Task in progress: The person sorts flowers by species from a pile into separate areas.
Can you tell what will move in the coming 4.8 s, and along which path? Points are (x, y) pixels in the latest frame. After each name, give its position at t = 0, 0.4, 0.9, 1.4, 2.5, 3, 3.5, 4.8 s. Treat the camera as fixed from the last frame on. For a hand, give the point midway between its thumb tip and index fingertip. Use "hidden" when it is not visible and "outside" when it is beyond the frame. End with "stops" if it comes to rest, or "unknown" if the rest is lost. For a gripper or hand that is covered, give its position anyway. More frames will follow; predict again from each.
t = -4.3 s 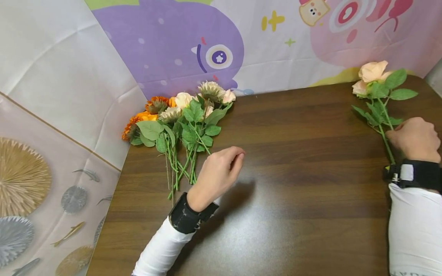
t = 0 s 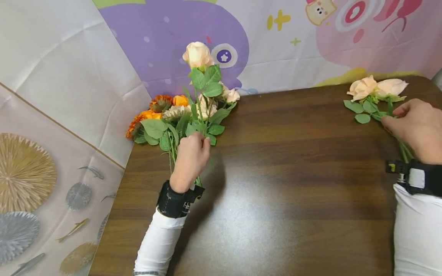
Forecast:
peach rose: (204, 96) (244, 86) (261, 93) (276, 95) (396, 93) (387, 99) (376, 98) (376, 98)
left hand: (206, 144) (235, 149) (251, 159) (257, 161) (252, 158) (251, 158) (247, 156) (193, 157)
right hand: (377, 118) (304, 126) (254, 155) (263, 149) (393, 137) (392, 138) (389, 140) (358, 117)

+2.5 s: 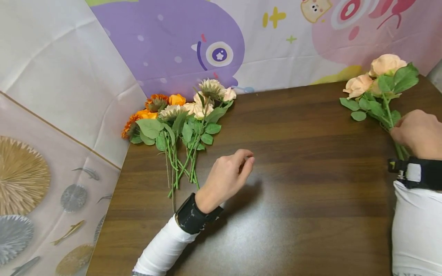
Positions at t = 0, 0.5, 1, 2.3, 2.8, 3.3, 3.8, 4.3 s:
peach rose: (388, 92) (379, 98) (369, 97) stops
cream daisy: (207, 109) (207, 109) (207, 109) (205, 109) (205, 109) (202, 104) (221, 80) (264, 95)
left hand: (248, 157) (248, 157) (243, 155) (190, 156) (190, 156) (191, 152) (215, 146) (246, 164)
right hand: (388, 134) (388, 136) (385, 137) (353, 114) (348, 115) (337, 118) (289, 132) (258, 147)

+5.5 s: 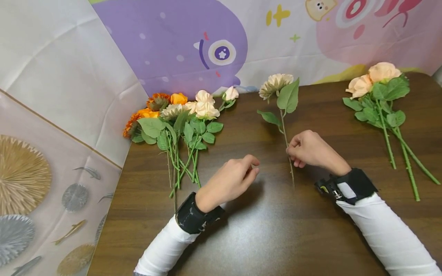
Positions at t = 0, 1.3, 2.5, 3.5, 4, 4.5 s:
cream daisy: (282, 115) (283, 125) stops
peach rose: (198, 130) (198, 130) (199, 129) (196, 127) (188, 117) (199, 94)
left hand: (254, 166) (234, 154) (195, 159) (188, 157) (185, 149) (203, 136)
right hand: (284, 153) (287, 154) (290, 142) (288, 145) (286, 145) (272, 155)

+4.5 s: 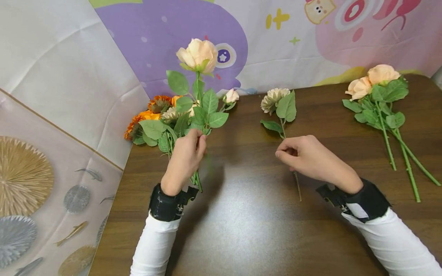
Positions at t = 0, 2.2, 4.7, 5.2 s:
peach rose: (200, 96) hidden (406, 118) (405, 118)
left hand: (204, 138) (250, 159) (252, 164) (252, 164)

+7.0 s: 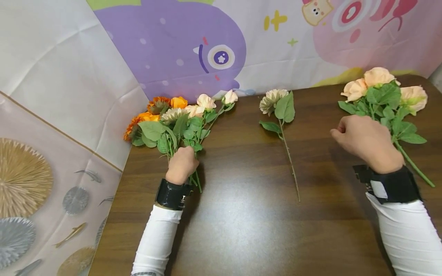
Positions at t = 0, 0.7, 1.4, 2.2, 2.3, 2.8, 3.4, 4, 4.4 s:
peach rose with loose petal: (200, 128) (204, 112) (258, 88) (288, 96) (303, 85) (413, 76) (399, 105) stops
left hand: (194, 160) (196, 154) (238, 158) (259, 173) (258, 172) (256, 171) (256, 171) (257, 172) (253, 168)
right hand: (328, 135) (323, 135) (267, 148) (268, 154) (280, 144) (371, 114) (384, 138) stops

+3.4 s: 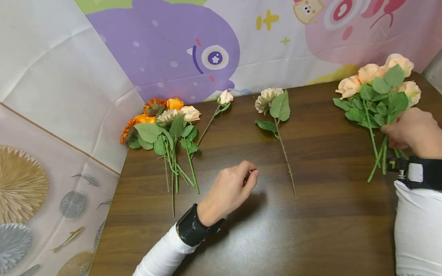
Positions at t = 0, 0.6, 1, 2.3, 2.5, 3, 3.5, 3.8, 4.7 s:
pale pink rosebud: (214, 115) (214, 115) (214, 115) (214, 115) (215, 114) (215, 117) (215, 119) (216, 121) (233, 93)
left hand: (252, 170) (252, 171) (248, 168) (198, 150) (198, 151) (199, 154) (200, 160) (199, 163) (221, 165)
right hand: (377, 135) (376, 139) (376, 136) (317, 129) (314, 132) (312, 133) (310, 133) (308, 134) (279, 149)

